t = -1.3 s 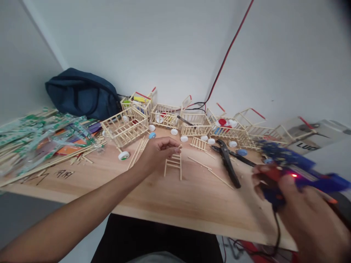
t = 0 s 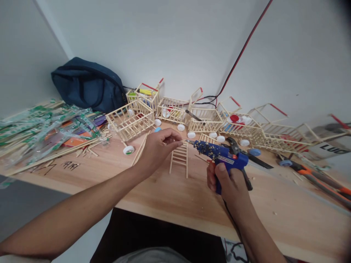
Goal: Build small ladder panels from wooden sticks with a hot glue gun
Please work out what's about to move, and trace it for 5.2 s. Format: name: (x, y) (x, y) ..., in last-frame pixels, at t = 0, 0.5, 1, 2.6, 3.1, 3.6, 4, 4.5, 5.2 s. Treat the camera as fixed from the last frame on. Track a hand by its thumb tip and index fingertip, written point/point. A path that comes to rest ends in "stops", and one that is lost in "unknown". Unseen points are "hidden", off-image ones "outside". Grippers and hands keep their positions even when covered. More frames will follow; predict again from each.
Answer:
wooden ladder panel: (179, 156) (179, 156) (179, 156) (179, 156) (179, 156) (179, 156) (179, 156) (181, 156) (182, 148)
blue hot glue gun: (224, 159) (224, 158) hidden (271, 171) (284, 182) (302, 199) stops
short wooden stick: (184, 141) (184, 141) (184, 141) (181, 137) (181, 137) (188, 145) (188, 146) (180, 164) (179, 159)
left hand: (183, 143)/(181, 143) (183, 143)/(181, 144) (183, 143)/(180, 143) (183, 140)/(179, 138) (183, 140)/(179, 138) (190, 149)/(186, 145) (191, 149)/(185, 146) (173, 166)/(164, 173) (173, 167)/(170, 169)

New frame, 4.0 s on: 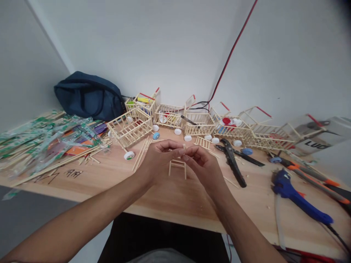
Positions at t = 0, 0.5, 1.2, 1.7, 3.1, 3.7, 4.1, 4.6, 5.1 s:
wooden ladder panel: (178, 164) (179, 158) (179, 150) (188, 141) stops
short wooden stick: (184, 148) (178, 166) (177, 161) (183, 153) (181, 155) stops
left hand: (187, 151)/(182, 149) (172, 168)/(164, 175) (172, 169)/(170, 171) (177, 156)/(173, 158) (177, 155)/(171, 155) (178, 155)/(172, 155) stops
right hand: (183, 156)/(185, 157) (189, 160)/(191, 162) (186, 164)/(187, 166) (194, 158)/(192, 159) (189, 158)/(189, 161) stops

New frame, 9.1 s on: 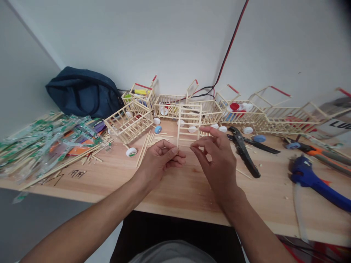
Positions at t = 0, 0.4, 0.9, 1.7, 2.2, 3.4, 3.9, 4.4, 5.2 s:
left hand: (182, 148)/(175, 151) (182, 147)/(175, 150) (178, 145)/(172, 149) (177, 146)/(172, 149) (178, 147)/(173, 148) (180, 147)/(177, 142) (182, 147)/(178, 142) (185, 150)/(183, 146) (188, 155)/(190, 149)
right hand: (197, 146)/(194, 148) (196, 147)/(195, 145) (200, 142)/(201, 136) (197, 144)/(197, 138) (197, 146)/(201, 132) (198, 144)/(200, 128) (199, 142)/(199, 130) (200, 142)/(200, 135) (200, 142)/(199, 134)

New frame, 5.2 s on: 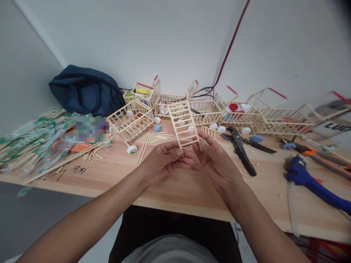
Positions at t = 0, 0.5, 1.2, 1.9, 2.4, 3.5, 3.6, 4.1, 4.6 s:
left hand: (187, 152)/(189, 146) (187, 152)/(189, 148) (186, 149)/(185, 147) (181, 128)/(183, 137) (193, 138)/(190, 145) (191, 144)/(184, 151) (191, 143)/(184, 151) (191, 144)/(183, 150) (191, 136)/(187, 147)
right hand: (199, 141)/(198, 133) (199, 140)/(198, 134) (198, 141)/(198, 136) (201, 140)/(202, 135) (199, 140)/(201, 136) (198, 140)/(196, 136) (197, 140)/(196, 137) (195, 142)/(194, 146) (197, 141)/(197, 145)

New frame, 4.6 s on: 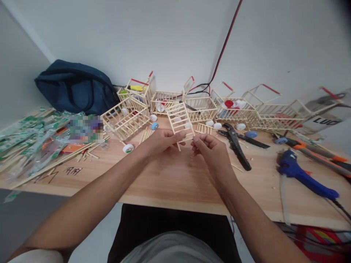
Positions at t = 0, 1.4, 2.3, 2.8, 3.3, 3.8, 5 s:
left hand: (187, 133)/(183, 145) (184, 147)/(181, 155) stops

